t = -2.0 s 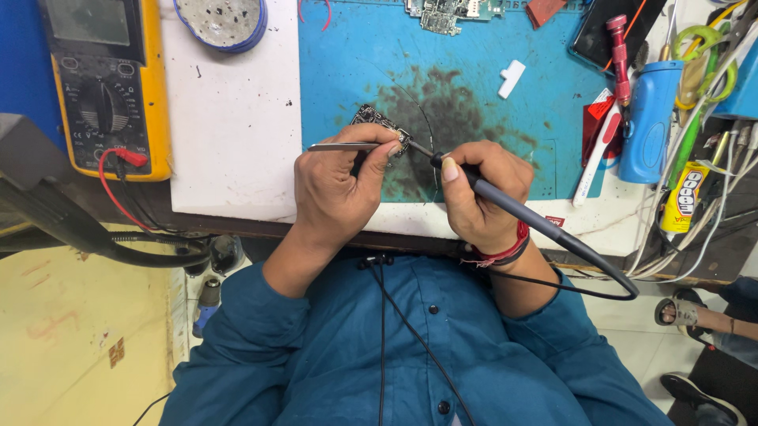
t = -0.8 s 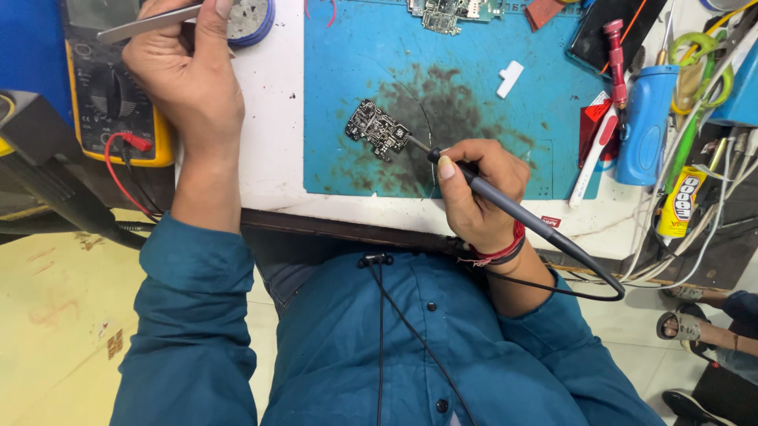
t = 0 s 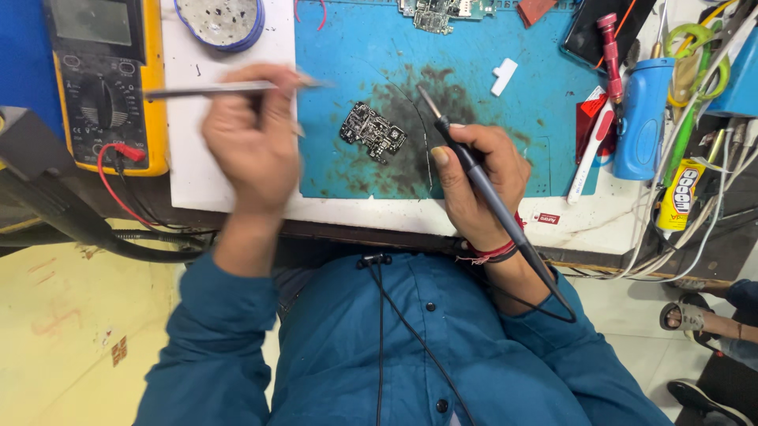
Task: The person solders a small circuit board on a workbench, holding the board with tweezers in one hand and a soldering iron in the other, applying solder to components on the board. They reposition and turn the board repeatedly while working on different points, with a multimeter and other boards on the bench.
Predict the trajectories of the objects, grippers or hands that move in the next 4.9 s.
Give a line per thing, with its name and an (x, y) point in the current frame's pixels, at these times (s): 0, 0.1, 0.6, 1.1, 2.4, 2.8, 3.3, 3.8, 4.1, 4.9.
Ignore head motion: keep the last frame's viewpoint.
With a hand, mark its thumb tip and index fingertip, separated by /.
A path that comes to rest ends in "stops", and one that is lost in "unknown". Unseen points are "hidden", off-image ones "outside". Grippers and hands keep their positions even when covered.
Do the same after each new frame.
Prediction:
metal tweezers: (237, 89) (291, 119) (343, 149) (354, 150) (352, 147) stops
gray soldering iron: (488, 192) (492, 186) (507, 194) stops
left hand: (288, 80)/(287, 79) (338, 113)/(335, 108) (387, 142)/(383, 134) (397, 146)/(392, 136) stops
right hand: (439, 149)/(458, 133) (445, 149)/(462, 135) (453, 154)/(459, 162) stops

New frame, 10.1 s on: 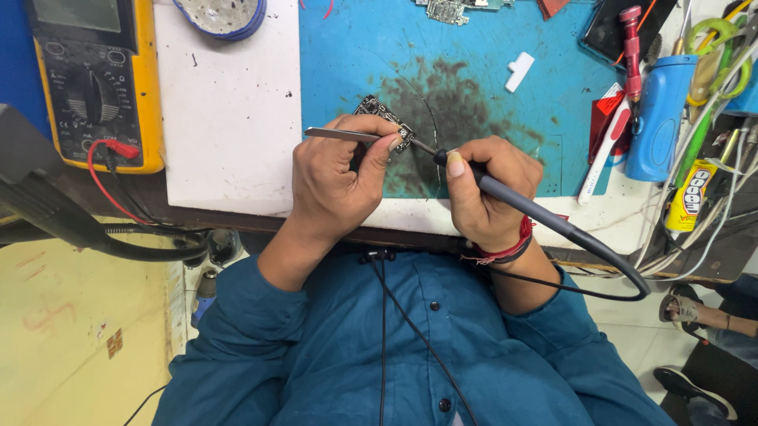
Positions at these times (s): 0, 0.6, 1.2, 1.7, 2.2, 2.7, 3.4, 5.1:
metal tweezers: (353, 136) (353, 136) (351, 133) (344, 124) (340, 155) (350, 159) stops
gray soldering iron: (507, 194) (507, 195) (482, 200) (460, 203) (499, 226) (495, 217) stops
left hand: (398, 135)/(390, 132) (397, 134)/(389, 131) (395, 133)/(387, 128) (388, 125)/(380, 122) (385, 144)/(376, 136) (394, 152)/(387, 142) stops
right hand: (452, 153)/(460, 162) (452, 152)/(460, 161) (435, 149)/(439, 126) (413, 156)/(419, 132) (452, 178)/(457, 173) (443, 174)/(452, 175) stops

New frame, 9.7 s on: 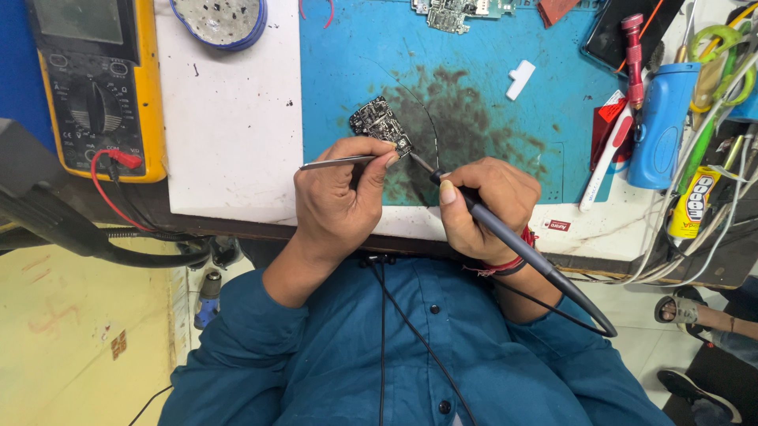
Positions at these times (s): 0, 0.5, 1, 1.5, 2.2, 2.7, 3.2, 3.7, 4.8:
gray soldering iron: (495, 224) (495, 223) (492, 224) (495, 224) (497, 225) (492, 224) (497, 226) (491, 238) (487, 238)
right hand: (445, 181)/(453, 183) (445, 180)/(453, 182) (444, 182)/(452, 183) (446, 179)/(454, 182) (448, 182)/(456, 181) (445, 181)/(452, 184) (449, 181)/(457, 180) (442, 195)/(452, 187) (435, 193)/(448, 187)

